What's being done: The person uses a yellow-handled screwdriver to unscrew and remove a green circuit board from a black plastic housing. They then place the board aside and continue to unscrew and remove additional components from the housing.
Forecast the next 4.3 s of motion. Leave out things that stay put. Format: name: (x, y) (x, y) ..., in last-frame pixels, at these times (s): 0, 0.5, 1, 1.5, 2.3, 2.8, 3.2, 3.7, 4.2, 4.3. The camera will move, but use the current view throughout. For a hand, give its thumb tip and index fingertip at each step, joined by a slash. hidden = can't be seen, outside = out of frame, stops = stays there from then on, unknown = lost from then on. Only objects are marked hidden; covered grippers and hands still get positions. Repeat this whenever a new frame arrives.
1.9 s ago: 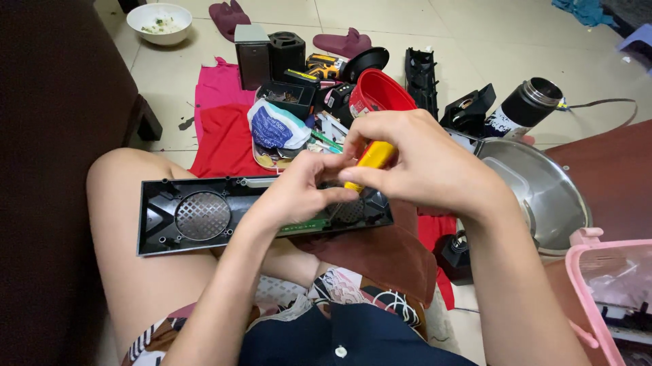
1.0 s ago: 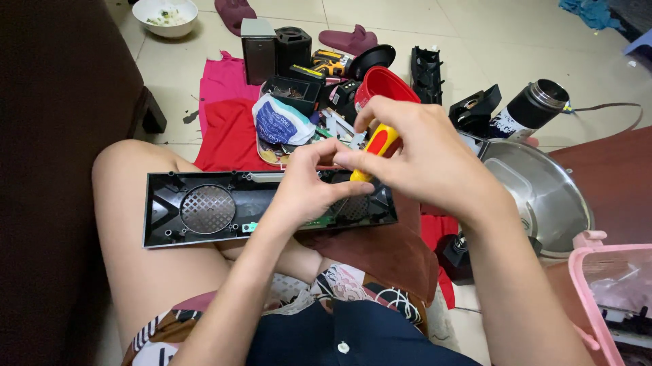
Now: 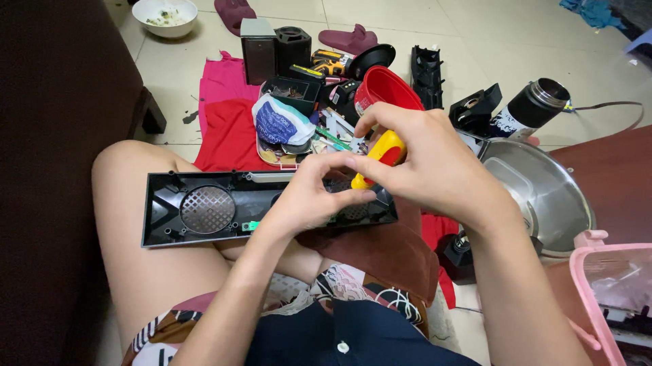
yellow and red screwdriver: (377, 161) (379, 157) (375, 155) (378, 156) (373, 156) (373, 156) (369, 154) (360, 146) (376, 153) (377, 153)
left hand: (369, 200)/(370, 172) (375, 200)/(365, 173) (370, 195)/(365, 165) (366, 195)/(369, 158) (368, 196)/(361, 167) (364, 193)/(360, 163) (363, 190)/(357, 165) (354, 188)/(348, 168) (361, 192)/(359, 175) (362, 192)/(358, 176)
right hand: (354, 166)/(362, 140) (356, 161)/(368, 127) (353, 166)/(366, 133) (358, 170)/(364, 122) (351, 172)/(357, 126) (352, 171)/(360, 120) (344, 172)/(364, 155) (338, 168)/(354, 134) (349, 165)/(358, 142) (348, 167)/(360, 138)

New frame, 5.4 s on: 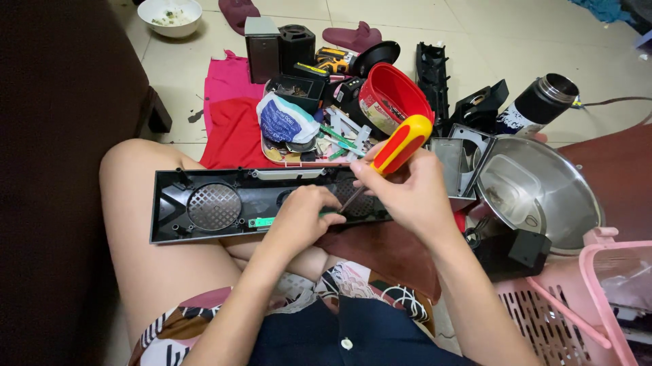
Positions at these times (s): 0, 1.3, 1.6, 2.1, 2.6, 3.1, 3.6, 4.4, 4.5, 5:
yellow and red screwdriver: (388, 160) (461, 172) (482, 180) (454, 159) (343, 148) (324, 167) (288, 156) (271, 161) (271, 160) (278, 159)
long black plastic housing with two grilles: (276, 203) (276, 203) (276, 203) (276, 203) (277, 201) (277, 197) (278, 192) stops
left hand: (340, 221)/(340, 212) (360, 115)/(362, 115) (396, 93)/(377, 82) (337, 143)/(339, 136) (224, 176)/(227, 174) (254, 228)/(250, 219) (259, 219)/(252, 211) stops
right hand: (358, 168)/(365, 159) (460, 154)/(455, 165) (480, 163)/(476, 175) (447, 143)/(449, 154) (318, 151)/(329, 142) (292, 172)/(304, 164) (255, 176)/(266, 166) (254, 142)/(299, 160) (251, 154)/(286, 162) (262, 173)/(272, 145)

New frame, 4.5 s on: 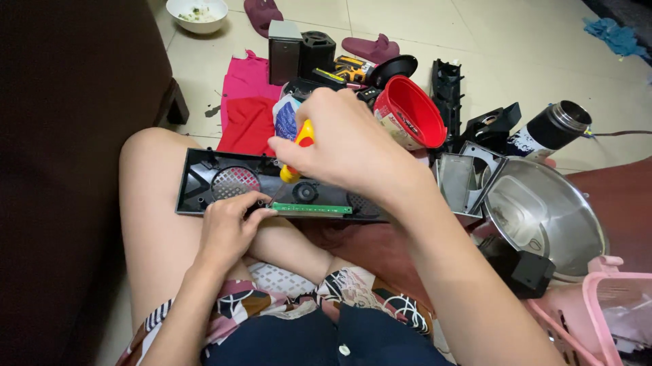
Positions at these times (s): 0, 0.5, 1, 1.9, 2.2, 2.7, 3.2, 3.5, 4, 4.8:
yellow and red screwdriver: (298, 153) (305, 152) (281, 161) (267, 140) (270, 163) (292, 157) (293, 152) (281, 159) (295, 156) (291, 142)
left hand: (270, 212)/(266, 200) (272, 211)/(265, 200) (271, 217)/(267, 205) (281, 186)/(267, 166) (280, 193)/(277, 165) (301, 186)/(290, 172) (295, 191)/(287, 165) (285, 193)/(280, 161) (296, 192)/(283, 179) (280, 182)/(277, 154)
right hand: (281, 145)/(311, 156) (288, 164)/(300, 138) (285, 182)/(277, 150) (247, 152)/(279, 139) (288, 185)/(254, 163) (271, 165)/(312, 154) (269, 160)/(291, 138) (284, 173)/(283, 147) (266, 157)/(319, 159) (294, 159)/(289, 106)

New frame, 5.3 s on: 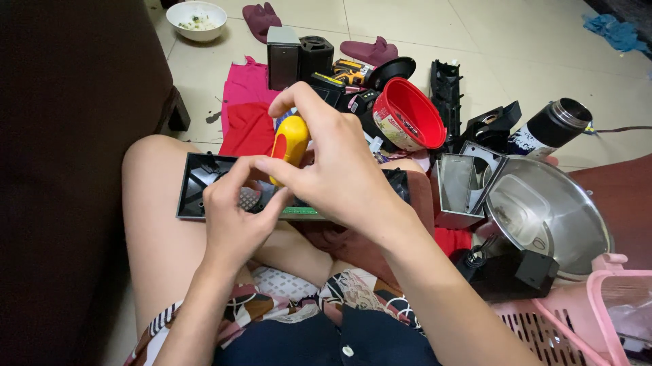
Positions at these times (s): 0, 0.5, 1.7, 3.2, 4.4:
yellow and red screwdriver: (286, 153) (290, 155) (286, 148) (330, 175) (360, 179)
left hand: (287, 192)/(273, 167) (292, 192)/(274, 173) (279, 187)/(273, 162) (263, 215)/(263, 211) (268, 215)/(264, 208)
right hand: (260, 166)/(274, 119) (261, 167)/(288, 131) (269, 160)/(278, 112) (291, 176)/(302, 178) (322, 172)/(326, 181)

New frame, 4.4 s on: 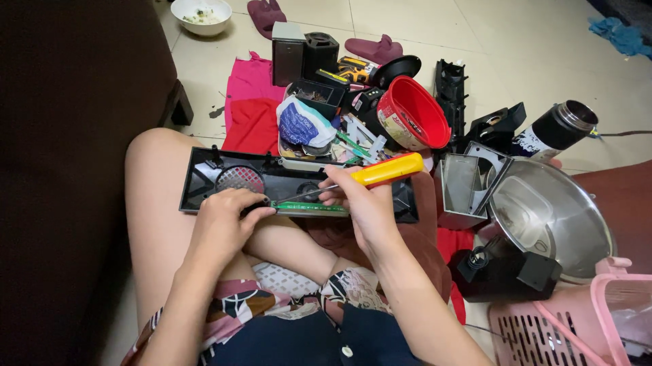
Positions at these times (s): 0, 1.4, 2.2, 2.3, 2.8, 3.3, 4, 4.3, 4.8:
yellow and red screwdriver: (365, 177) (417, 157) (302, 272) (295, 266) (331, 230) stops
narrow green circuit board: (312, 206) (316, 209) (313, 206) (314, 205) (316, 207) (316, 205) (347, 162) (362, 122) (333, 122)
left hand: (271, 211)/(267, 204) (275, 207)/(275, 207) (268, 192)/(264, 197) (271, 192)/(269, 196) (275, 194)/(272, 200) (276, 194)/(272, 198) (268, 184)/(268, 193) (280, 174)/(275, 182) (320, 149)/(314, 149)
right hand: (327, 169)/(331, 178) (375, 143)/(379, 158) (308, 284)/(303, 285) (294, 278)/(291, 268) (337, 239)/(340, 235) (323, 228)/(324, 223) (349, 163)/(343, 157) (371, 133)/(371, 128) (330, 122)/(320, 131)

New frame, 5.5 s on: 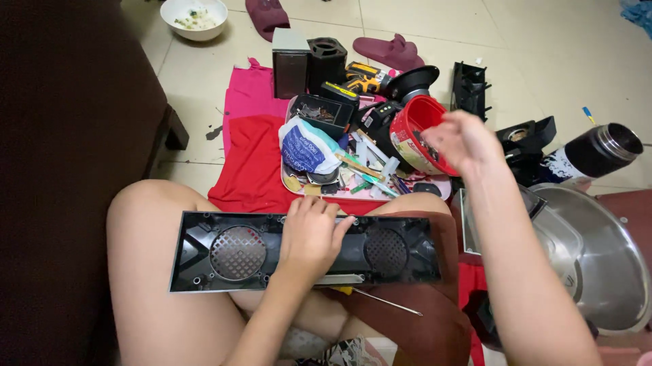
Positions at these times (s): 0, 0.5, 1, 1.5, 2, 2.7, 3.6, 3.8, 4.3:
yellow and red screwdriver: (352, 290) (352, 290) (352, 290) (352, 290) (335, 277) (370, 272) (429, 251) (424, 250) (408, 239)
long black plastic housing with two grilles: (308, 251) (309, 254) (310, 252) (310, 245) (314, 232) (312, 232) (319, 181) (315, 189) (313, 187)
left hand: (353, 220)/(337, 213) (345, 222)/(335, 225) (341, 224)/(336, 221) (350, 216)/(336, 214) (353, 200)/(334, 202) (351, 199)/(334, 200) (344, 157)/(333, 160) (335, 164)/(324, 165) (325, 165)/(324, 164)
right hand: (450, 115)/(445, 120) (341, 209)/(339, 213) (345, 211)/(344, 217) (355, 229)/(357, 242) (329, 284)/(330, 262) (366, 280)/(350, 270) (454, 221)/(424, 232) (450, 221)/(420, 231) (436, 226)/(420, 230)

